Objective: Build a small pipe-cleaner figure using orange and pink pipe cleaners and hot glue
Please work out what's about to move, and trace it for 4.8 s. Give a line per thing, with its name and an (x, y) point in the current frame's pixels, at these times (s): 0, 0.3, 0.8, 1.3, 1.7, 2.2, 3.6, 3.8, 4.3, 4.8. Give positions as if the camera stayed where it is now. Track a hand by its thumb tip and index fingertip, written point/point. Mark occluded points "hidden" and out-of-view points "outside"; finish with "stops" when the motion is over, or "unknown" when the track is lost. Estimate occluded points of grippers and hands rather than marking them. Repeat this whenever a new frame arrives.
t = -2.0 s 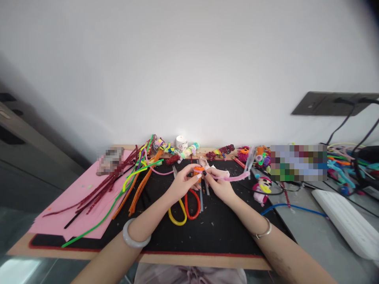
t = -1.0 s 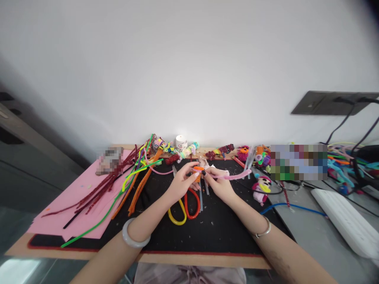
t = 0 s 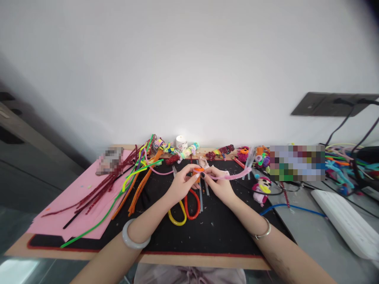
right hand: (204, 174)/(203, 176) (204, 173)/(203, 176) (203, 173)/(203, 177) (204, 173)/(204, 177) (203, 173)/(203, 177) (203, 174)/(203, 178) (205, 178)/(201, 172) (206, 176)/(204, 168) (207, 174)/(201, 169) (206, 176)/(200, 173)

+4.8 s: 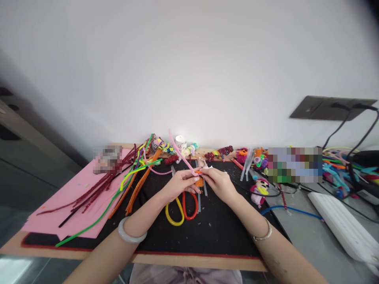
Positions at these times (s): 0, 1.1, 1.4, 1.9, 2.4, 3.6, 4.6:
orange and pink pipe-cleaner figure: (199, 176) (198, 176) (197, 176) (198, 176) (197, 173) (185, 161) (187, 162)
pale pink hot glue gun: (203, 163) (203, 163) (203, 163) (203, 163) (203, 163) (210, 171) (209, 172)
left hand: (200, 178)/(201, 169) (200, 178)/(201, 168) (199, 177)/(201, 168) (198, 177)/(200, 167) (196, 172)/(199, 166) (188, 165)/(184, 155) (191, 167)/(188, 162)
right hand: (204, 176)/(199, 173) (203, 176)/(200, 174) (203, 177)/(200, 174) (202, 178)/(200, 176) (211, 173)/(207, 162) (208, 175)/(206, 168) (207, 177)/(204, 170)

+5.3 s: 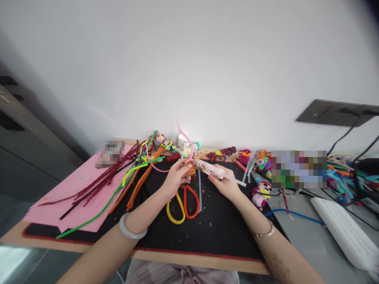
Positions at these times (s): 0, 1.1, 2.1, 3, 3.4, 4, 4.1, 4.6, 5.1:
orange and pink pipe-cleaner figure: (191, 166) (189, 167) (189, 167) (189, 166) (188, 166) (190, 165) (191, 166) (200, 173) (200, 174)
left hand: (192, 166)/(192, 162) (191, 165)/(190, 162) (192, 166)/(190, 162) (192, 166)/(190, 161) (190, 165)/(189, 160) (191, 165)/(189, 158) (193, 166)/(191, 159) (201, 177)/(202, 168) (201, 178)/(201, 169)
right hand: (209, 175)/(207, 172) (210, 174)/(208, 173) (210, 174)/(208, 173) (210, 174)/(209, 174) (211, 173)/(210, 173) (217, 174)/(215, 162) (216, 175)/(214, 163) (209, 174)/(204, 167) (208, 174)/(204, 169)

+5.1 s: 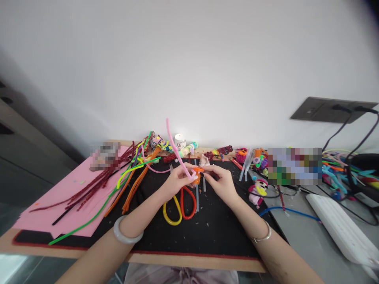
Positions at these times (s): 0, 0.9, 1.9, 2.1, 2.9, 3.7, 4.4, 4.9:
right hand: (204, 174)/(201, 169) (203, 174)/(202, 169) (201, 174)/(201, 170) (201, 175)/(201, 170) (202, 178)/(197, 168) (204, 170)/(203, 176) (205, 171)/(209, 180) (203, 172)/(207, 179)

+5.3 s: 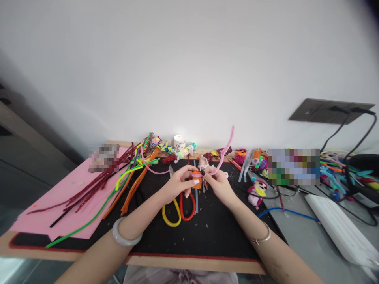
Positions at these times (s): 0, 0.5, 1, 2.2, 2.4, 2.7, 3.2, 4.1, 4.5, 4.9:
orange and pink pipe-cleaner figure: (197, 177) (198, 178) (198, 181) (196, 176) (197, 176) (199, 177) (200, 178) (205, 174) stops
left hand: (199, 181)/(198, 172) (200, 181)/(195, 175) (200, 183)/(193, 178) (197, 179)/(189, 174) (199, 180)/(190, 174) (195, 175)/(191, 174) (196, 173)/(191, 178) (187, 165)/(187, 176) (190, 167)/(186, 175) (186, 165)/(186, 167)
right hand: (202, 173)/(205, 179) (201, 173)/(204, 179) (200, 174)/(200, 179) (205, 174)/(205, 176) (204, 173)/(205, 176) (205, 171)/(206, 175) (204, 170)/(204, 171) (209, 167)/(210, 168) stops

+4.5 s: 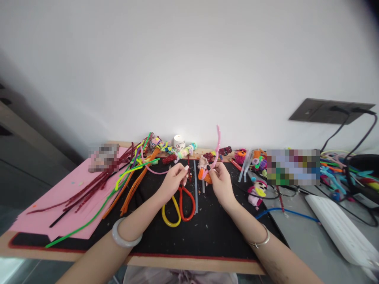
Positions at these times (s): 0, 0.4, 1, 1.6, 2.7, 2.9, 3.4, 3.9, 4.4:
orange and pink pipe-cleaner figure: (204, 174) (203, 174) (202, 176) (199, 177) (200, 178) (200, 178) (199, 175) (193, 168) (191, 164)
left hand: (190, 167)/(186, 176) (186, 166)/(186, 168) (197, 182)/(196, 178) (198, 184)/(197, 183) (200, 185)/(197, 182) (200, 186)/(196, 182) (198, 182)/(193, 179) (191, 173)/(187, 171) (188, 170)/(183, 160)
right hand: (209, 168)/(209, 168) (209, 168)/(209, 168) (206, 170)/(207, 171) (204, 174)/(203, 175) (204, 173)/(205, 173) (205, 173)/(205, 173) (206, 171)/(205, 172) (202, 182)/(195, 177) (214, 177)/(213, 166)

